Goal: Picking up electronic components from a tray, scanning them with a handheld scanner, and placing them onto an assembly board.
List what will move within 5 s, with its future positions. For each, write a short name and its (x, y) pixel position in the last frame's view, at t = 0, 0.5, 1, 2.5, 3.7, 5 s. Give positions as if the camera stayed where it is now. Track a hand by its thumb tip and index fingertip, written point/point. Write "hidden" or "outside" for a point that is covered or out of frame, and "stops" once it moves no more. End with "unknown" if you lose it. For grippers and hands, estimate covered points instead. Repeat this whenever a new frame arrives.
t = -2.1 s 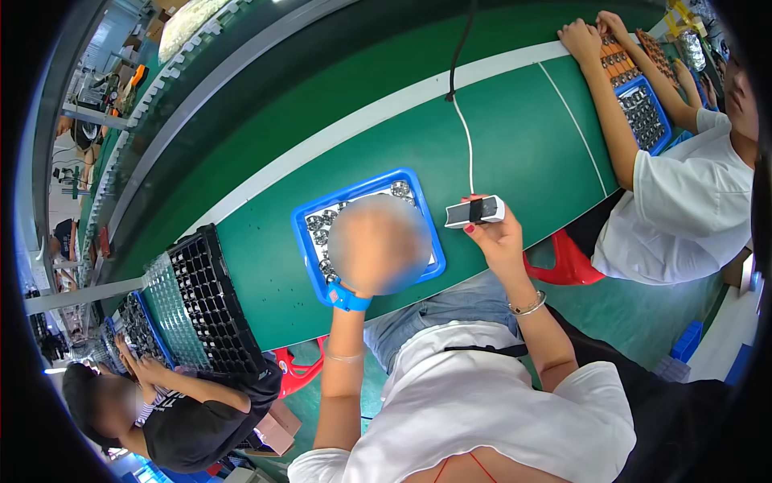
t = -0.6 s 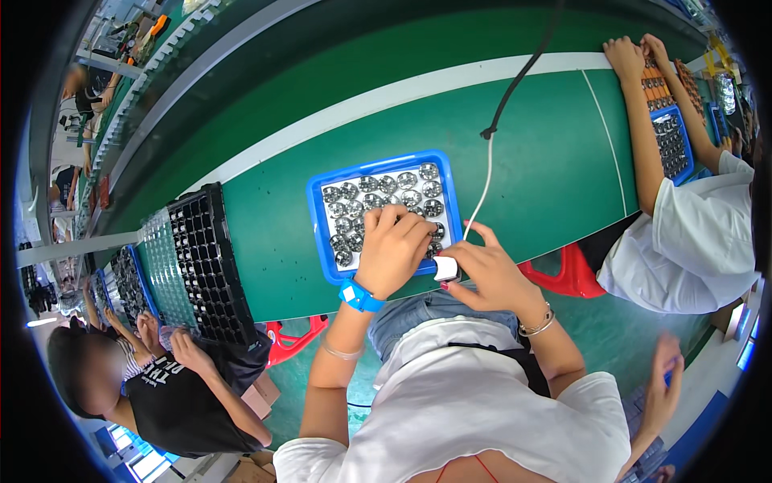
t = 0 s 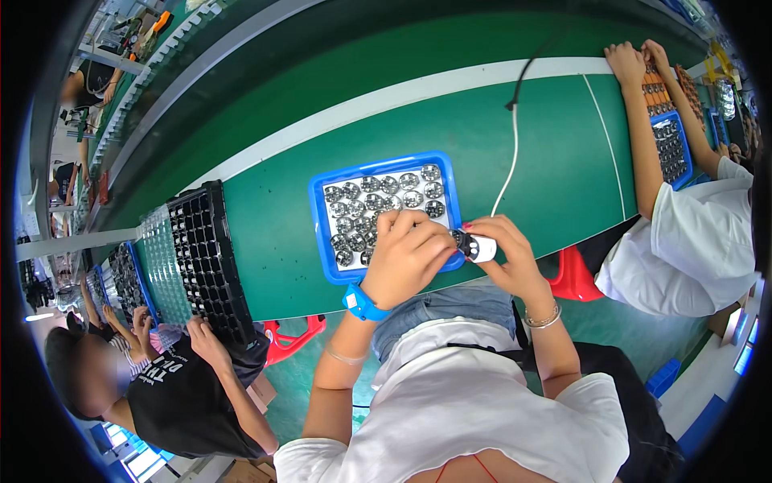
round metal component: (456, 239) (454, 243) (459, 240) (454, 258) (441, 228) hidden
left hand: (449, 253)/(449, 247) (450, 257)/(448, 245) (457, 254)/(452, 236) (457, 271)/(451, 262) (420, 251)/(417, 244) (455, 255)/(454, 246)
right hand: (472, 258)/(470, 229) (471, 260)/(468, 232) (475, 254)/(474, 229) (474, 269)/(473, 243) (465, 254)/(460, 225) (474, 248)/(471, 206)

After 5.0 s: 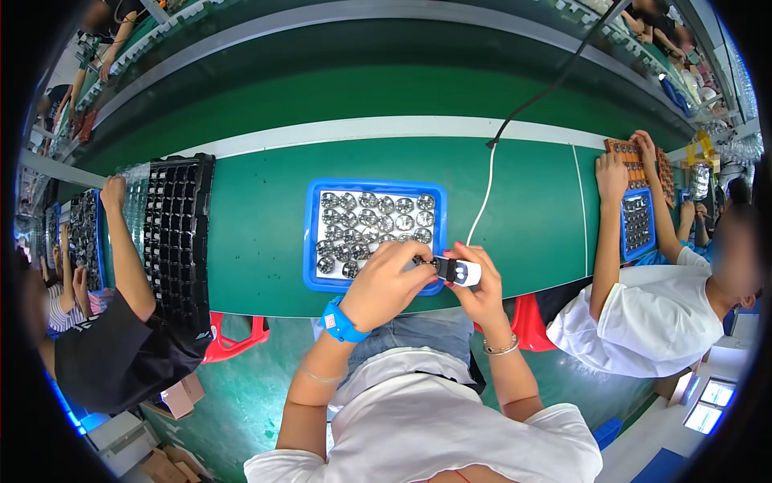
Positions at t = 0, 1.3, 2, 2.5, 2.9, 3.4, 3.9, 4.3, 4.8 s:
white corded handheld scanner with black tape: (457, 272) (472, 244) (463, 226) (444, 229) (455, 224) (478, 225) (463, 226) (454, 226) (456, 228)
left hand: (431, 285)/(432, 275) (419, 281)/(419, 271) (399, 221)/(402, 215) (421, 238)/(423, 224) (415, 233)/(415, 226) (407, 237)/(410, 217) (405, 236)/(403, 229) (425, 237)/(424, 230) (429, 238)/(431, 229)
right hand: (446, 282)/(453, 242) (460, 258)/(472, 226) (450, 239)/(460, 209) (440, 243)/(443, 213) (447, 237)/(458, 210) (465, 237)/(479, 212) (451, 238)/(462, 212) (444, 240)/(449, 213) (448, 242)/(451, 214)

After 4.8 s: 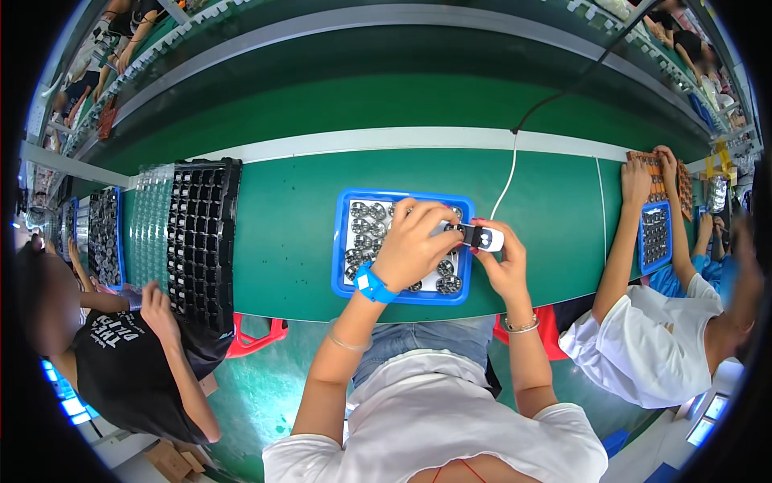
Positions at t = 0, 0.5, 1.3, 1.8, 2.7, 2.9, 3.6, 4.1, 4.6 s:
white corded handheld scanner with black tape: (481, 237) (528, 226) (506, 257) (504, 263) (506, 256) (505, 260) (543, 249) (498, 267) (515, 236)
round metal component: hidden hidden (442, 267) (477, 257) (490, 263) (490, 264) (468, 246) hidden hidden
left hand: (456, 246)/(458, 238) (460, 229)/(459, 225) (433, 265)/(435, 259) (473, 269)/(472, 261) (483, 272)/(481, 266) (485, 275)/(483, 267) (467, 259)/(466, 252) (416, 279)/(414, 267) (417, 294)/(414, 289)
right hand: (473, 250)/(477, 223) (518, 236)/(531, 213) (495, 268)/(505, 235) (482, 260)/(495, 250) (492, 271)/(503, 247) (488, 277)/(499, 249) (531, 261)/(543, 240) (486, 280)/(500, 253) (503, 240)/(516, 228)

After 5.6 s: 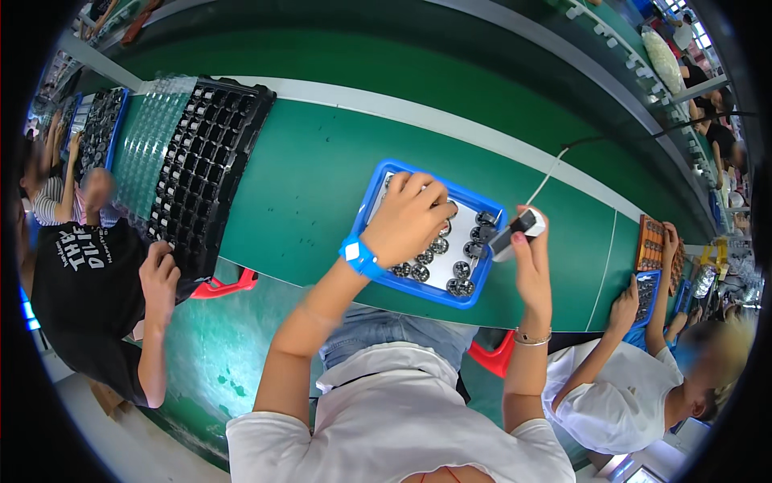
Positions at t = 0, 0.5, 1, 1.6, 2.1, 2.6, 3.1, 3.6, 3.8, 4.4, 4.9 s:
white corded handheld scanner with black tape: (516, 232) (490, 221) (492, 225) (468, 243) (464, 240) (466, 264) (495, 263) (448, 266) (448, 268) (459, 270) (479, 279)
round metal component: (446, 227) (469, 212) (470, 217) (464, 210) stops
round metal component: hidden hidden hidden hidden hidden hidden hidden (426, 255) (431, 261) (445, 262) (439, 258)
left hand: (443, 227)/(450, 219) (461, 224)/(468, 218) (464, 231)/(464, 222) (443, 221)/(454, 212) (438, 241)/(441, 231) (447, 240)/(448, 232) (444, 258)/(443, 251) (418, 257)/(422, 248) (424, 276)/(424, 265) (433, 275)/(431, 269) (426, 270)/(428, 263)
right hand: (508, 235)/(519, 212) (474, 234)/(490, 210) (476, 241)/(494, 213) (452, 254)/(475, 234) (449, 254)/(473, 235) (451, 271)/(468, 252) (467, 274)/(491, 255) (439, 281)/(451, 257) (439, 284)/(453, 258) (443, 285)/(460, 258) (462, 293)/(483, 266)

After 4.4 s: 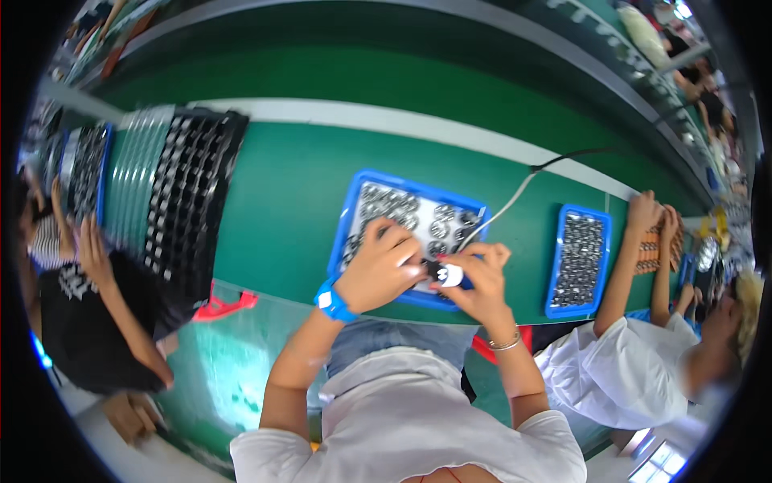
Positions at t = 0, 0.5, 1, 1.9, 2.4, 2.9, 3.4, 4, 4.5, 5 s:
white corded handheld scanner with black tape: (444, 273) (463, 280) (439, 291) (421, 294) (518, 282) (500, 276) (432, 209) (445, 222) (458, 249) (440, 245)
round metal component: hidden hidden (400, 283) (419, 285) (435, 287) stops
round metal component: hidden hidden hidden hidden hidden hidden (411, 205) (420, 218) (431, 220) (428, 217)
left hand: (419, 281)/(415, 275) (411, 276)/(412, 269) (396, 275)/(397, 270) (398, 297)/(403, 290) (411, 298)/(416, 289) (408, 270)/(406, 263) (395, 212)/(399, 201) (409, 229)/(413, 213) (426, 230)/(422, 226) (412, 251)/(411, 243)
right hand: (430, 289)/(443, 261) (448, 296)/(465, 267) (424, 306)/(439, 280) (412, 306)/(424, 283) (507, 290)/(533, 256) (485, 283)/(519, 248) (421, 225)/(434, 197) (440, 240)/(446, 209) (445, 264)/(464, 235) (431, 261)/(439, 233)

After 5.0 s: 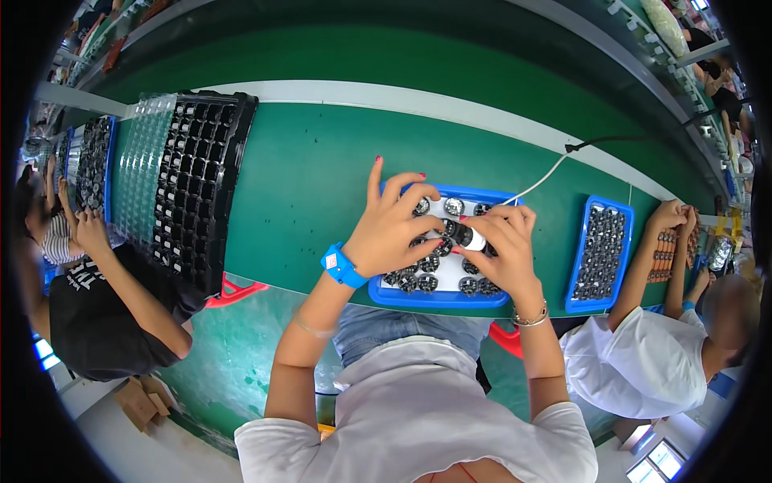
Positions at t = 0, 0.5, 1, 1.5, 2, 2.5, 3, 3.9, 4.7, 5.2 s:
white corded handheld scanner with black tape: (466, 235) (471, 234) (497, 233) (468, 269) (461, 268) (472, 266) (473, 271) (481, 243) (467, 291) (491, 269)
round metal component: hidden hidden hidden hidden (438, 258) (448, 260) (448, 260) (456, 236) stops
left hand: (436, 240)/(436, 233) (443, 239)/(439, 236) (443, 236)/(444, 231) (437, 251)/(447, 244) (432, 243)/(446, 241) (441, 267)/(445, 257) (443, 275)/(443, 270) (447, 248)/(446, 240) (436, 296)/(435, 289) (434, 299)/(430, 291)
right hand: (456, 252)/(466, 223) (460, 251)/(471, 220) (486, 244)/(507, 218) (455, 286)/(465, 258) (450, 283)/(459, 256) (457, 282)/(469, 254) (463, 284)/(480, 258) (470, 257)/(485, 231) (457, 306)/(467, 279) (474, 284)/(492, 251)

